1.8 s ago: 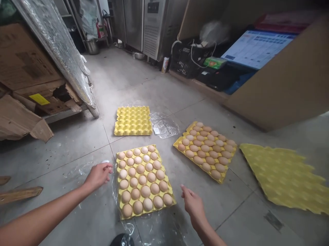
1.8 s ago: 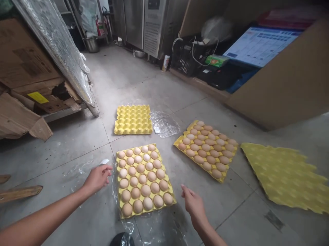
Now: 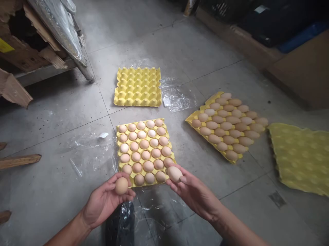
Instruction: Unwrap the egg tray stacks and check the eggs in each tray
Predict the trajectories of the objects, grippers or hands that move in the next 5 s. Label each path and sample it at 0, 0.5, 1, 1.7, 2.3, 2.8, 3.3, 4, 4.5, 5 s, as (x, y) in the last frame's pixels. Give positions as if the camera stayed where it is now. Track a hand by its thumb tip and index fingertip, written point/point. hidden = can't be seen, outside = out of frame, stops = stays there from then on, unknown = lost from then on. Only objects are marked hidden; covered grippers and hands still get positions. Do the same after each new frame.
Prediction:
brown egg: (121, 186) (124, 187) (129, 183) hidden hidden hidden hidden hidden hidden hidden
pale egg: (150, 178) (150, 178) (150, 178) (150, 178) (150, 178) (150, 178) (150, 180) (158, 192) (157, 197) (159, 201)
left hand: (116, 183)/(126, 177) (126, 192)/(130, 179) (128, 187)/(134, 181) (136, 189)/(138, 174) (135, 188)/(139, 181) (150, 186)/(150, 175) (148, 184)/(153, 179) (150, 199)/(154, 183) (150, 204)/(155, 188) (149, 210)/(155, 192)
right hand: (179, 175)/(168, 164) (175, 179)/(172, 168) (174, 183)/(172, 175) (166, 184)/(164, 173) (164, 187)/(162, 174) (163, 185)/(161, 179) (166, 186)/(162, 181) (163, 208)/(162, 182) (161, 217)/(161, 185) (159, 233)/(163, 193)

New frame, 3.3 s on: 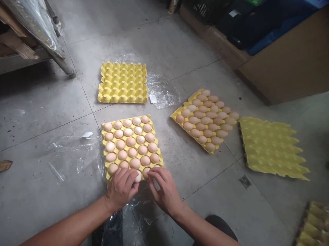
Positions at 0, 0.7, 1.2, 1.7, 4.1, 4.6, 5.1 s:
pale egg: (137, 176) (142, 188) (140, 194) (141, 199) outside hidden hidden
left hand: (135, 180)/(139, 175) (133, 195)/(135, 179) (132, 201)/(136, 184) (130, 207)/(135, 188) unknown
right hand: (152, 180)/(148, 176) (144, 203)/(144, 177) (141, 212)/(143, 181) (139, 229)/(144, 188) outside unknown

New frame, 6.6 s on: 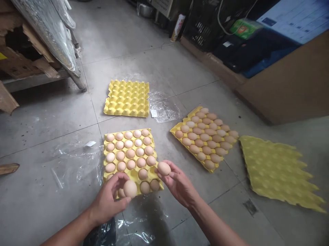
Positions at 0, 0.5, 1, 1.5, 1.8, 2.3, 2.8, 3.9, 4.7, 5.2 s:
brown egg: (164, 168) (157, 174) (153, 172) stops
brown egg: (122, 177) (122, 177) (129, 177) (137, 176) (125, 177) (122, 177) stops
brown egg: (111, 180) (111, 180) (111, 180) (111, 180) (111, 180) (112, 179) (101, 181) (109, 178) stops
left hand: (130, 198)/(129, 181) (134, 194)/(138, 187) (143, 177)/(148, 175) (138, 181)/(138, 168) (128, 178)/(134, 169) (114, 181)/(115, 174) (93, 178)/(103, 171) (109, 183)/(113, 173) (105, 175)/(104, 167) (103, 173)/(110, 167)
right hand: (168, 171)/(163, 163) (157, 179)/(156, 165) (156, 179)/(157, 177) (152, 178)/(149, 170) (143, 182)/(142, 172) (142, 179)/(139, 173) (125, 180)/(118, 177) (122, 181)/(118, 180) (132, 169)/(131, 163) (131, 170)/(130, 159)

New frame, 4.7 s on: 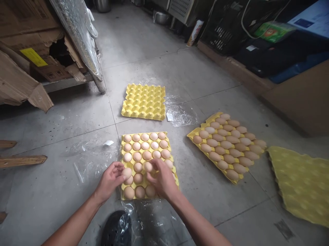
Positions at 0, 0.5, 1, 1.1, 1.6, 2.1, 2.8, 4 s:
pale egg: (126, 174) (125, 169) hidden hidden hidden hidden hidden (129, 168)
brown egg: (138, 167) (138, 167) (138, 167) (138, 166) (138, 167) (135, 173) (137, 167) (139, 167)
brown egg: (169, 164) (169, 164) (169, 164) (169, 164) hidden hidden hidden (176, 165)
left hand: (126, 175)/(123, 166) (122, 172)/(129, 167) (131, 170)/(136, 170) (135, 171)/(141, 166) (137, 169)/(140, 173) (136, 180)/(138, 164) (135, 171)/(142, 170) (135, 189)/(146, 186)
right hand: (151, 172)/(150, 166) (151, 172)/(150, 162) (150, 169)/(147, 168) (150, 169)/(149, 168) (157, 167)/(158, 166) (162, 170)/(158, 161) (164, 172)/(160, 164) (179, 168)/(176, 160)

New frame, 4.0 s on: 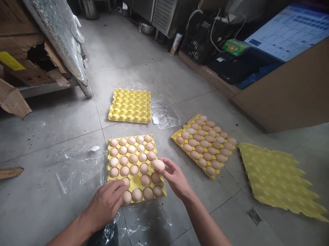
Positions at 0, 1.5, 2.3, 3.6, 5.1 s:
left hand: (119, 193)/(130, 188) (115, 184)/(122, 180) (109, 179)/(114, 174) (115, 165)/(115, 159) (118, 161)/(124, 158)
right hand: (159, 168)/(158, 160) (154, 168)/(152, 165) (145, 170)/(146, 171) (151, 161)/(152, 156) (154, 159)/(153, 154)

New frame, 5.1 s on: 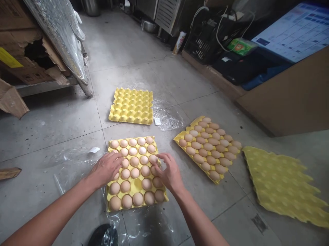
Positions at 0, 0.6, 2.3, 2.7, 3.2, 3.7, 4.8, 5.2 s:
brown egg: (134, 161) (134, 161) (135, 161) (127, 162) (135, 162) stops
left hand: (119, 165)/(124, 161) (121, 166)/(126, 161) (132, 165)/(138, 160) (129, 168)/(132, 154) (133, 166)/(138, 163) (116, 154)/(115, 153) (110, 157)/(117, 150) (116, 153)/(118, 154)
right hand: (156, 162)/(155, 157) (146, 161)/(145, 160) (160, 155)/(158, 150) (152, 150)/(151, 145) (153, 151)/(153, 147) (154, 159)/(152, 149) (154, 147)/(152, 145) (142, 152)/(142, 150)

